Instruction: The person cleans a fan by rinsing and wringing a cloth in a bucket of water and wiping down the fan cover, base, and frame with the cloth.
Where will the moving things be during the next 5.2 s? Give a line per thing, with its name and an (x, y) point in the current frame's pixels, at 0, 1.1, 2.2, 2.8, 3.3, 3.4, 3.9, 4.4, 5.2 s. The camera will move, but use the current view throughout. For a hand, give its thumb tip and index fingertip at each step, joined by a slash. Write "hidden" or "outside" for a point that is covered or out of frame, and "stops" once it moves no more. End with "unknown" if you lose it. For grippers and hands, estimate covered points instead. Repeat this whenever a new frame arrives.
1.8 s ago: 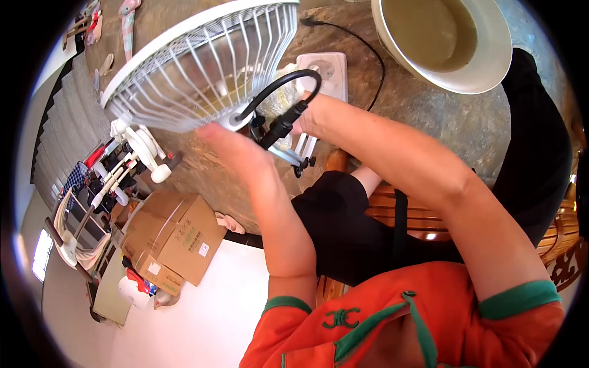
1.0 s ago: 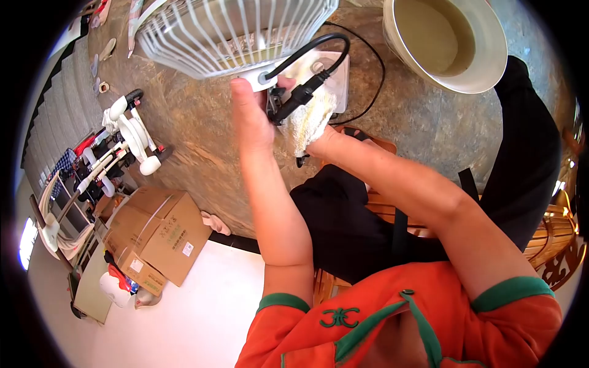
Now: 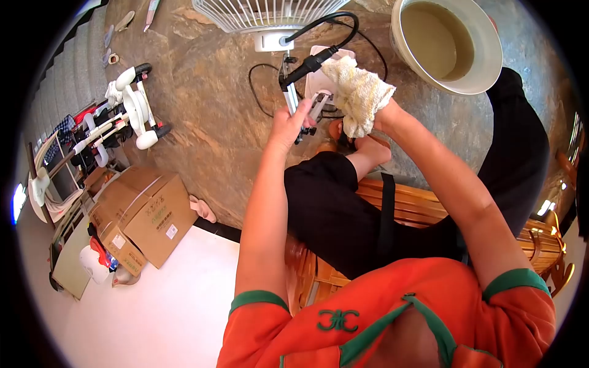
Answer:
white fan with folding arm and base: (287, 75) (252, 46) (257, 71) (252, 64) (251, 69) (251, 69) (245, 63) (250, 70) (250, 70)
beige cleaning cloth: (359, 94) (329, 94) (346, 87) (297, 75) (291, 107) (299, 118) (294, 111) (391, 88) (380, 197)
left hand: (308, 102)/(307, 118) (288, 62)/(296, 82) (283, 80)/(290, 101) (223, 97)/(262, 65) (228, 83)/(262, 63) (223, 93)/(249, 73) (228, 75)/(253, 56) (218, 86)/(222, 83) (317, 181)/(371, 149)
right hand: (349, 77)/(341, 78) (317, 79)/(310, 86) (347, 96)/(344, 87) (296, 50)/(288, 42) (283, 102)/(280, 89) (292, 114)/(286, 96) (283, 99)/(280, 89) (397, 51)/(375, 45) (367, 222)/(352, 149)

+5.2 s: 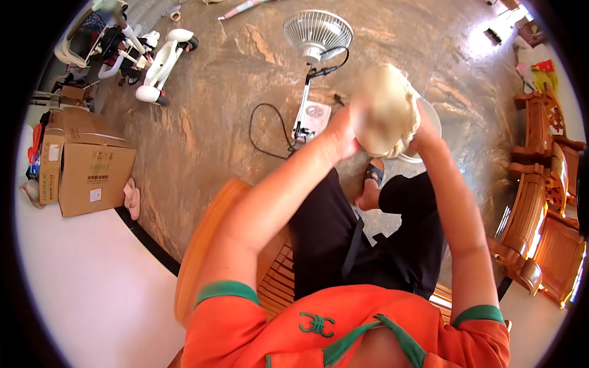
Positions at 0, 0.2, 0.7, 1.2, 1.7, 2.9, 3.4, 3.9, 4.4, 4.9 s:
white fan with folding arm and base: (307, 81) (307, 81) (294, 94) (291, 98) (293, 97) stops
beige cleaning cloth: (384, 110) (362, 104) (312, 124) (312, 133) (312, 128) (328, 131) (336, 110) (327, 114) (331, 120) (323, 115)
left hand: (367, 93)/(382, 98) (333, 84)/(327, 91) (307, 129)/(305, 130) (304, 129)/(307, 127) stops
right hand: (388, 96)/(380, 89) (367, 91)/(360, 89) (316, 120)/(315, 119) (309, 130)/(307, 132) (315, 122)/(314, 121) (325, 144)/(318, 133) (330, 121)/(323, 109) (313, 126)/(307, 121) (324, 134)/(318, 126) (316, 130)/(310, 128)

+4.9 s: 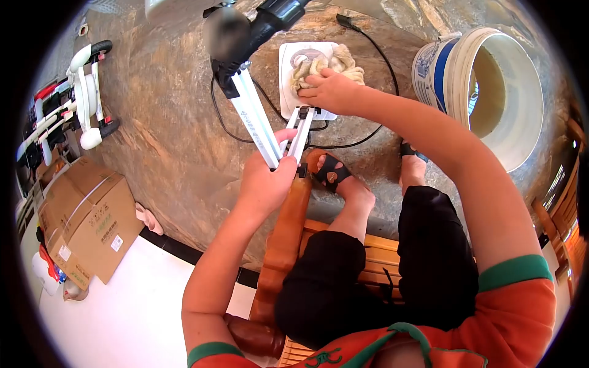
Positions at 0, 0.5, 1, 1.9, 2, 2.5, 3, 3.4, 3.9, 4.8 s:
white fan with folding arm and base: (239, 83) (241, 83) (242, 84) (234, 86) (240, 85) (240, 88) (243, 88) (246, 88) (247, 88) (251, 88)
beige cleaning cloth: (327, 67) (347, 61) (334, 57) (353, 67) (354, 55) (345, 45) (342, 44) (344, 42) (331, 74) (324, 56)
right hand: (320, 103)/(308, 101) (339, 85)/(319, 70) (323, 81)/(308, 68) (344, 84)/(326, 69) (336, 74)/(324, 58) (329, 64)/(313, 48) (324, 59)/(311, 47) (328, 55)/(321, 42) (337, 104)/(319, 83) (334, 84)/(311, 70)

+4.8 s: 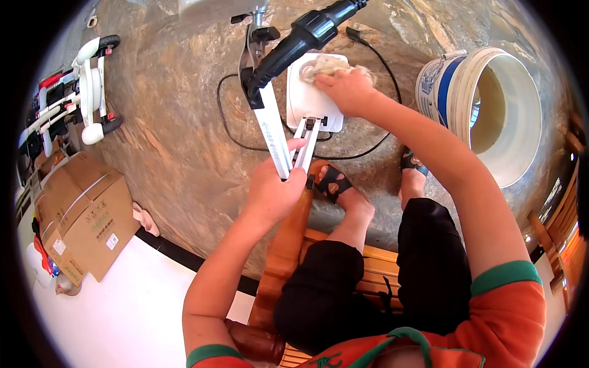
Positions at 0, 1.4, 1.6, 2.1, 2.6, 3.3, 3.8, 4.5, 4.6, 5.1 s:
white fan with folding arm and base: (263, 97) (267, 98) (265, 97) (261, 98) (259, 100) (248, 102) stops
beige cleaning cloth: (333, 69) (348, 46) (351, 76) (356, 62) (334, 59) (367, 123) (383, 82) (383, 89) (392, 82) (368, 115)
right hand: (341, 97)/(319, 81) (336, 71)/(320, 62) (329, 96)/(317, 82) (324, 66)/(319, 61) (287, 65)/(284, 61) (346, 141)/(338, 117) (349, 86)/(344, 69) (352, 101)/(348, 85) (354, 88)/(349, 74) (346, 91)/(354, 101)

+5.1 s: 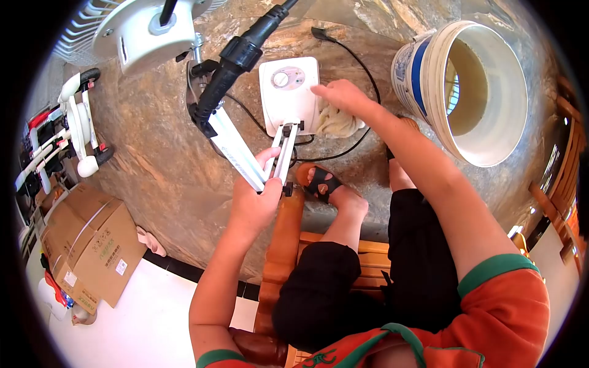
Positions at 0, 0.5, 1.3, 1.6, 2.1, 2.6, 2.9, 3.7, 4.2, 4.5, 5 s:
beige cleaning cloth: (337, 121) (337, 121) (331, 116) (310, 85) (325, 120) (326, 119) (316, 134) (312, 79) (311, 77) (305, 85) (306, 84)
right hand: (317, 92)/(328, 100) (315, 77)/(325, 89) (320, 90)/(321, 98) (312, 107)/(304, 88) (319, 158)/(307, 147) (332, 148)/(316, 141) (316, 136)/(309, 117) (292, 112)/(283, 116) (286, 103)/(280, 98) (272, 112)/(267, 105) (277, 110)/(272, 102)

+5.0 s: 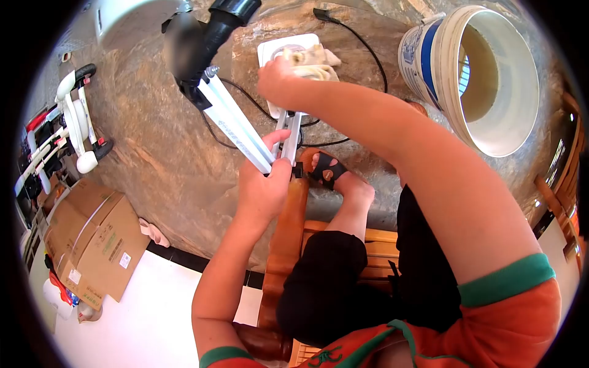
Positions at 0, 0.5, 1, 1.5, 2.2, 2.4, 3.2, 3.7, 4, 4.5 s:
beige cleaning cloth: (309, 64) (338, 79) (447, 141) (485, 80) (506, 99) (526, 122) (535, 95) (513, 76) (502, 88) (485, 103)
left hand: (281, 161)/(285, 137) (281, 160)/(286, 137) (280, 158)/(281, 134) (320, 235)/(286, 227) (519, 80)/(486, 81) (521, 68)/(517, 76) (537, 122)/(543, 103) (523, 132)/(521, 128) (506, 129)/(502, 123) (500, 123)/(497, 120)
right hand: (279, 93)/(273, 85) (321, 81)/(320, 75) (480, 140)/(468, 128) (488, 84)/(489, 66) (523, 112)/(517, 101) (541, 141)/(540, 127) (531, 77)/(515, 65) (502, 69)/(492, 74) (478, 87)/(478, 93) (471, 86)/(469, 89)

